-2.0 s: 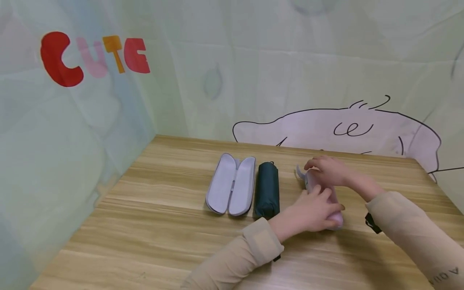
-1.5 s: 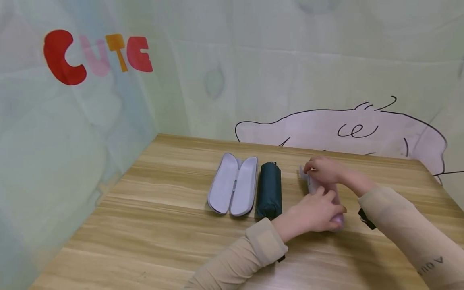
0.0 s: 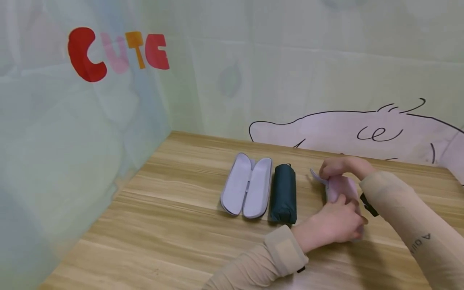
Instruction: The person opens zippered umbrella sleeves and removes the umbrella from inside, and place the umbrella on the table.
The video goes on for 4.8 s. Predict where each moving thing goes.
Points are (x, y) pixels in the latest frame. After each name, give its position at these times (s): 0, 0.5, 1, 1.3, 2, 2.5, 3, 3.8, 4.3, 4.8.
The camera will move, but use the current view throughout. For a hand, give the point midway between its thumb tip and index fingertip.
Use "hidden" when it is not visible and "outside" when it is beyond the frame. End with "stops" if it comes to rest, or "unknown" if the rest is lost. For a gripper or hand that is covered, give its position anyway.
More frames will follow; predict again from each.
left hand: (354, 230) (353, 231) (354, 231) (355, 231) (353, 230) (353, 231) (354, 231) (356, 220) (349, 215) (347, 216)

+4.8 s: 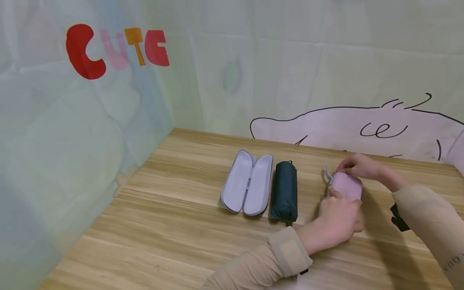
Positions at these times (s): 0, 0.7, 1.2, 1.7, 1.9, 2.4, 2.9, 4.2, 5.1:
right hand: (327, 172) (332, 173) (335, 175) (335, 175) (335, 176) (337, 177) (340, 177) (345, 180) (351, 183)

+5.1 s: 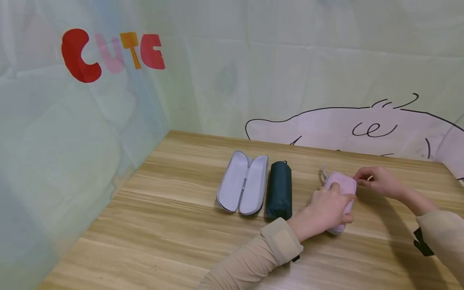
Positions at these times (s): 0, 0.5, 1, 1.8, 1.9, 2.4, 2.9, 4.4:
right hand: (344, 181) (346, 184) (348, 187) (350, 191) (350, 192) (351, 193) (351, 195) (350, 202)

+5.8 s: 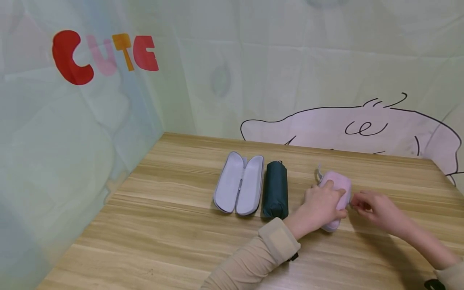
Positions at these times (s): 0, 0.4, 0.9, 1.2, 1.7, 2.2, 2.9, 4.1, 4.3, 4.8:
left hand: (336, 201) (335, 201) (336, 201) (336, 201) (336, 202) (329, 196) (326, 202) stops
right hand: (343, 207) (342, 210) (342, 213) (342, 214) (344, 216) (342, 213) (341, 215) (347, 220) (348, 221) (350, 225)

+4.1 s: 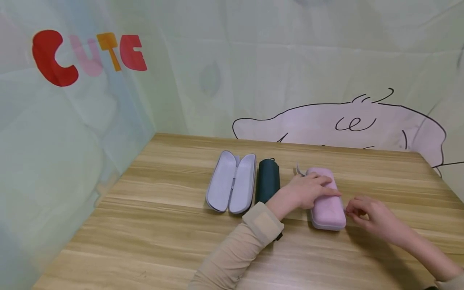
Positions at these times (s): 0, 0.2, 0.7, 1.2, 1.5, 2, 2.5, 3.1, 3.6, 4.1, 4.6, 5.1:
right hand: (338, 215) (339, 216) (341, 219) (343, 221) (345, 222) (349, 224) (350, 225) (351, 226) (353, 223) (356, 220) (357, 220) (354, 223)

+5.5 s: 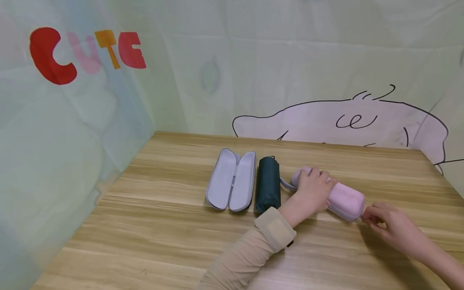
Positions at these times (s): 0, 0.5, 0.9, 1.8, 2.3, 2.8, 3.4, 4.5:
left hand: (324, 191) (324, 190) (325, 191) (307, 184) stops
right hand: (354, 222) (353, 222) (354, 220) (355, 220) (351, 221) (348, 220) (344, 219) (337, 217)

